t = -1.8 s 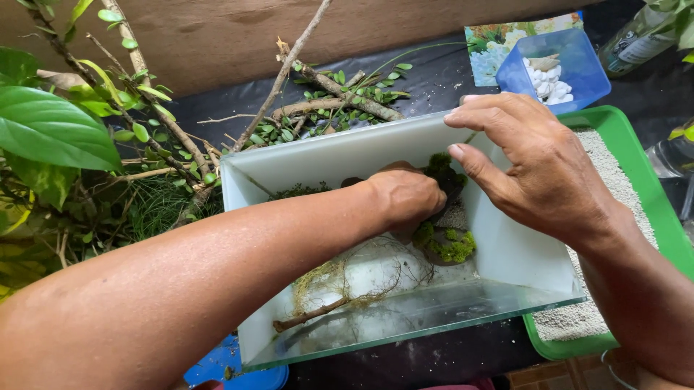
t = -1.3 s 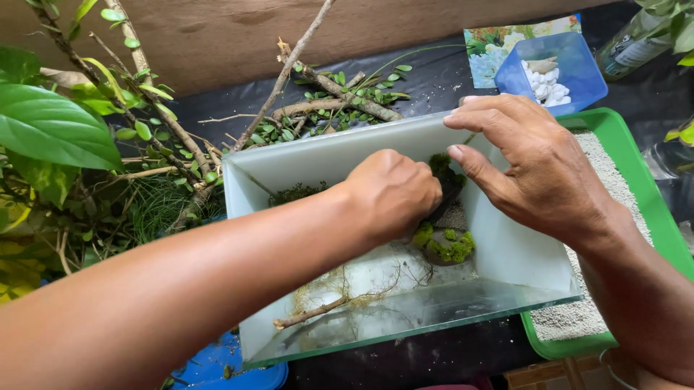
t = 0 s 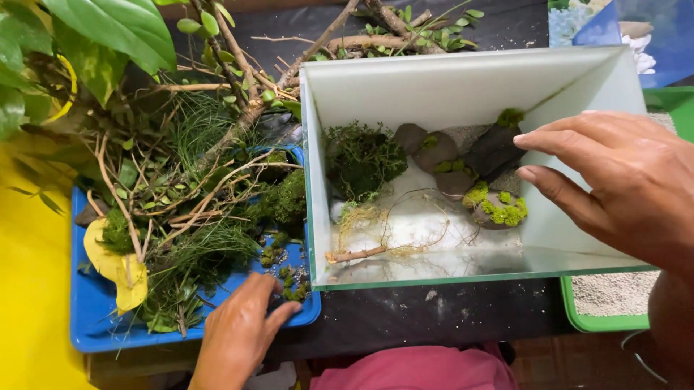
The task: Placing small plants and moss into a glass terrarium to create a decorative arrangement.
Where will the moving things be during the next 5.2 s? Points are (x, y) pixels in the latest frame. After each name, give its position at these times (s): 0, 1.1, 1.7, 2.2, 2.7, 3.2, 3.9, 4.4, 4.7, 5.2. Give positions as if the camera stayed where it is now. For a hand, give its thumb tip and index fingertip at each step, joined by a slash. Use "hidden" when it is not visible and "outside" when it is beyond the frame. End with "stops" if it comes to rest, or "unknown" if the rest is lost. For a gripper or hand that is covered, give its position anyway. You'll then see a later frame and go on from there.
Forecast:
small yellow-green moss tuft: hidden hidden hidden hidden hidden hidden (251, 276) (428, 175) (503, 118) (511, 86)
left hand: (297, 308)/(276, 299) (261, 270)/(268, 261) (278, 298)/(257, 289) (269, 284)/(263, 283) (282, 292)/(277, 288) (282, 287)/(279, 284) (240, 283)/(244, 272) (418, 181)/(425, 171) (499, 116)/(504, 111) (504, 93)/(499, 89)
right hand: (523, 171)/(520, 140) (521, 181)/(516, 150) (518, 183)/(515, 153) (516, 186)/(512, 155) (517, 188)/(512, 155) (515, 189)/(509, 154) (539, 160)/(530, 136) (537, 158)/(504, 144) (522, 134)/(496, 128) (525, 103)/(512, 99)

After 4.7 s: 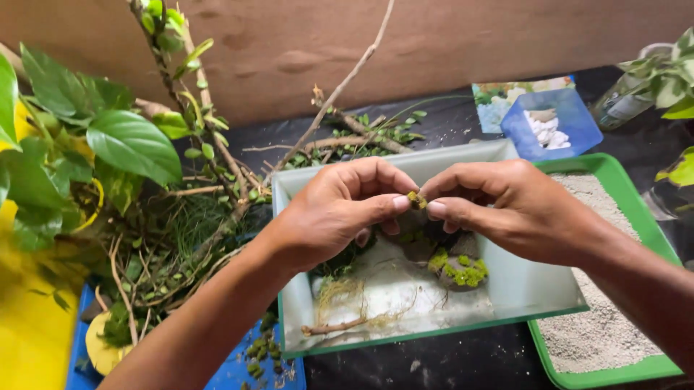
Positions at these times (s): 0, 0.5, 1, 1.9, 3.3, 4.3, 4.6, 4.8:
small yellow-green moss tuft: (416, 200) (420, 178) (421, 181) (422, 190) hidden hidden hidden hidden
left hand: (407, 201)/(414, 196) (416, 183)/(414, 180) (417, 191)/(418, 179) (420, 200)/(422, 197) (446, 232)/(452, 238) (454, 235)/(452, 247) stops
right hand: (434, 210)/(419, 207) (430, 189)/(423, 186) (432, 186)/(426, 190) (433, 193)/(427, 200) (500, 184)/(498, 181) (500, 207)/(495, 203) (498, 210)/(494, 205) (496, 212)/(493, 207)

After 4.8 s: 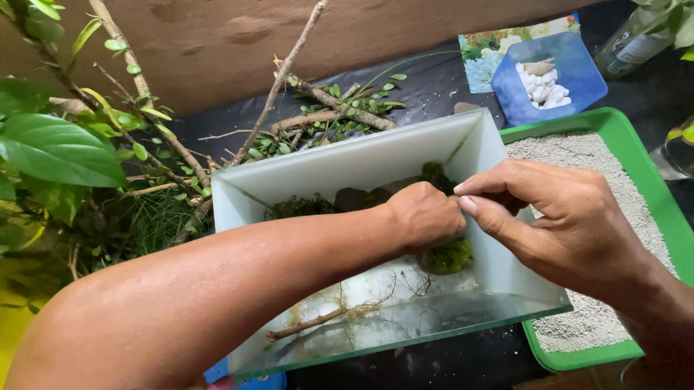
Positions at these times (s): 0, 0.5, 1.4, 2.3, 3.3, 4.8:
left hand: (438, 218)/(435, 230) (435, 220)/(436, 229) (428, 214)/(438, 215) (440, 218)/(438, 228) (437, 221)/(445, 225) (287, 272)/(308, 275)
right hand: (466, 203)/(462, 196) (462, 200)/(459, 196) (461, 199)/(458, 196) (459, 199)/(456, 196) (460, 201)/(455, 200) (444, 221)/(442, 211)

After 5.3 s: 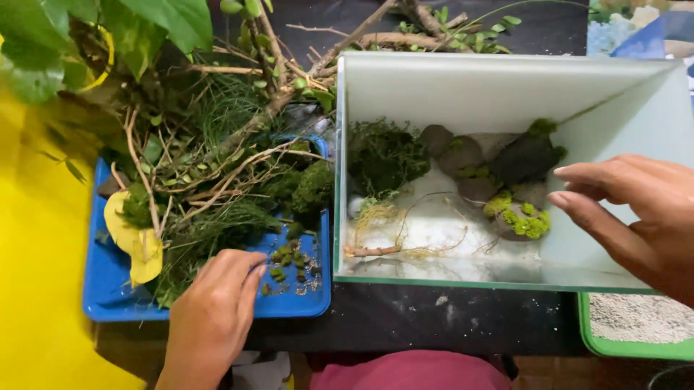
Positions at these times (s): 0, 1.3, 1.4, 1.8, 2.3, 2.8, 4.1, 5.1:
left hand: (262, 271)/(266, 259) (279, 255)/(280, 253) (278, 256)/(280, 254) (263, 252)/(274, 243) (261, 255)/(268, 242) (271, 263)/(270, 260) (285, 279)/(289, 269) (535, 171)/(531, 165)
right hand: (558, 202)/(558, 174) (558, 204)/(558, 179) (559, 203)/(557, 178) (557, 204)/(556, 177) (558, 205)/(555, 179) (558, 205)/(555, 178) (555, 199)/(551, 174) (684, 166)/(685, 149)

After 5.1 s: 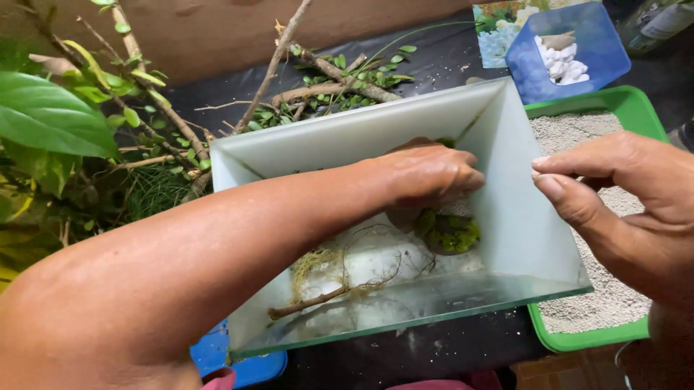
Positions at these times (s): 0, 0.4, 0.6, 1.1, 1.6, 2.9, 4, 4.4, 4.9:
left hand: (460, 189)/(453, 185) (421, 201)/(443, 195) (450, 189)/(445, 196) (460, 190)/(453, 199) (452, 186)/(451, 198) (419, 185)/(413, 203) (419, 191)/(419, 204) (414, 199)/(429, 201) (429, 181)/(417, 200)
right hand: (545, 180)/(544, 163) (543, 181)/(538, 167) (544, 181)/(539, 171) (542, 183)/(535, 171) (541, 184)/(536, 171) (542, 189)/(537, 176) stops

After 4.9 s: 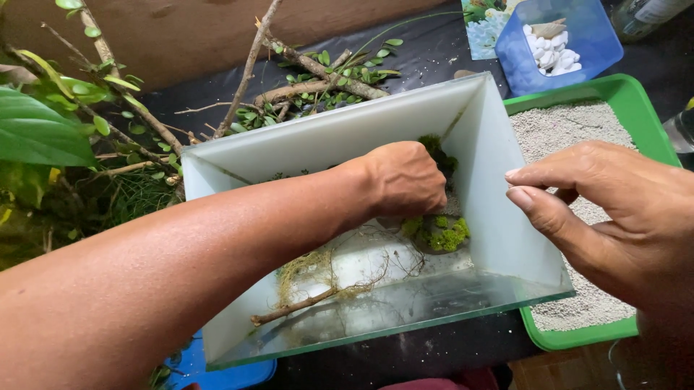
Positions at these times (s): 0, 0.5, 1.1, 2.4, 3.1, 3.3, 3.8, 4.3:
left hand: (416, 180)/(405, 199) (414, 181)/(398, 201) (426, 189)/(416, 201) (437, 186)/(427, 200) (434, 188)/(424, 200) (424, 187)/(423, 197) (428, 177)/(424, 191) (148, 349)/(136, 340)
right hand: (519, 188)/(512, 179) (518, 188)/(511, 182) (515, 191)/(513, 184) (515, 189)/(511, 181) (516, 187)/(511, 183) (515, 190)/(513, 183) (510, 198)/(508, 188) (435, 243)/(439, 219)

